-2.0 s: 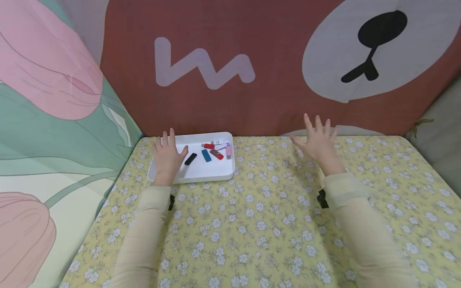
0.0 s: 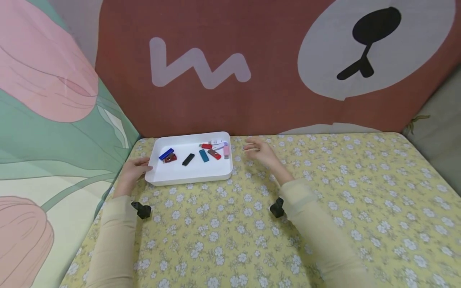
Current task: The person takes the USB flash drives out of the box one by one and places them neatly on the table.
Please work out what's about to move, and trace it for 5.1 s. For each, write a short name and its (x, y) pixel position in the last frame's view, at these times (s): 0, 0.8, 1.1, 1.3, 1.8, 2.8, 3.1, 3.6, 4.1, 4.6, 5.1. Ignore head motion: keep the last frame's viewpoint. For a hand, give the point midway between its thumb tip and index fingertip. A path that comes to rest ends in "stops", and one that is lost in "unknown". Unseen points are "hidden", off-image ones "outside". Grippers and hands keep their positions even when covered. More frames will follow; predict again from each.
white plastic tray: (190, 158) (190, 158) (190, 158) (190, 160) (193, 163) (202, 166) stops
red USB drive with silver swivel: (215, 154) (215, 154) (215, 154) (215, 154) (215, 154) (215, 154) (215, 154) (227, 159) (228, 163) (227, 163) (229, 157)
left hand: (152, 163) (152, 164) (153, 165) (152, 165) (154, 167) (162, 169) (163, 170) (166, 172) (167, 162) stops
right hand: (247, 146) (230, 151) (225, 152) (223, 152) (221, 153) (228, 156) (228, 157) (229, 162) (230, 164) (229, 164) (229, 155)

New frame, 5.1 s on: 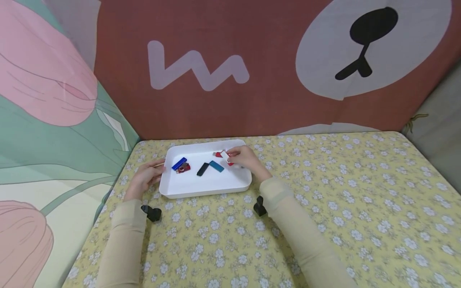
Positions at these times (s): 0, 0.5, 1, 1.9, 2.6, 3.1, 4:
red USB drive with silver swivel: (227, 158) (229, 151) (241, 141) (272, 140) (285, 144) (288, 146) (286, 149)
right hand: (229, 156) (232, 149) (245, 139) (277, 138) (290, 142) (293, 145) (290, 147)

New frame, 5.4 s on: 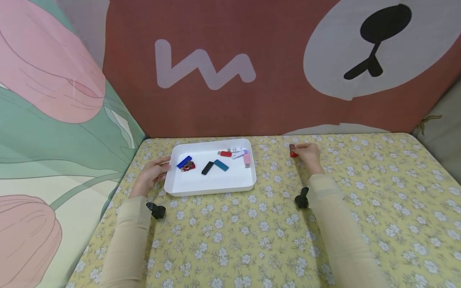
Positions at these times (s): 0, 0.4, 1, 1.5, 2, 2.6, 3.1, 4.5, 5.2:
teal USB drive: (221, 166) (221, 166) (221, 166) (221, 166) (221, 166) (221, 166) (220, 164) (221, 159) (224, 151)
right hand: (298, 147) (282, 138) (239, 145) (226, 157) (229, 160) (227, 163) (224, 165) (225, 163) (227, 151)

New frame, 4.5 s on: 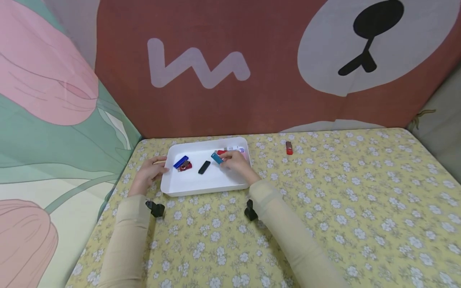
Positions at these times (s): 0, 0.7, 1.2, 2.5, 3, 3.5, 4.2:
teal USB drive: (218, 158) (221, 151) (235, 141) (271, 140) (284, 139) (295, 142) (300, 146)
right hand: (221, 162) (223, 150) (237, 141) (275, 136) (290, 133) (300, 138) (305, 141)

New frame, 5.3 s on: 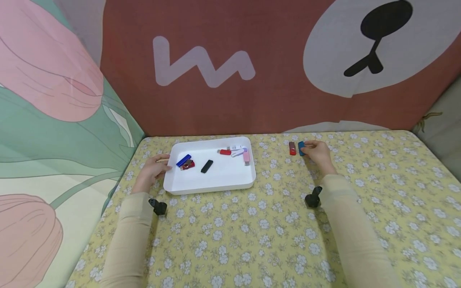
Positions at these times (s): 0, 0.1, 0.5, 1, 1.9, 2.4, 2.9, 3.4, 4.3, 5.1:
right hand: (305, 145) (306, 146) (307, 147) (314, 141) (253, 138) (224, 152) (215, 158) (215, 160) (210, 164) (213, 167)

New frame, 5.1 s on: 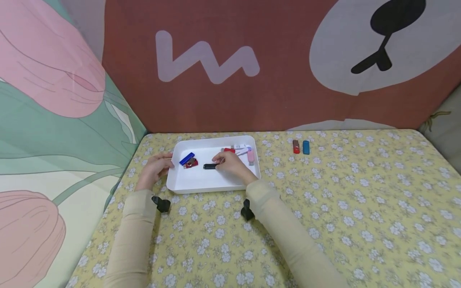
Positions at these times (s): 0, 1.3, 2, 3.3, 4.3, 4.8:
black USB drive: (210, 166) (215, 157) (235, 140) (289, 139) (309, 139) (315, 143)
right hand: (216, 165) (220, 159) (237, 142) (292, 135) (313, 134) (320, 138)

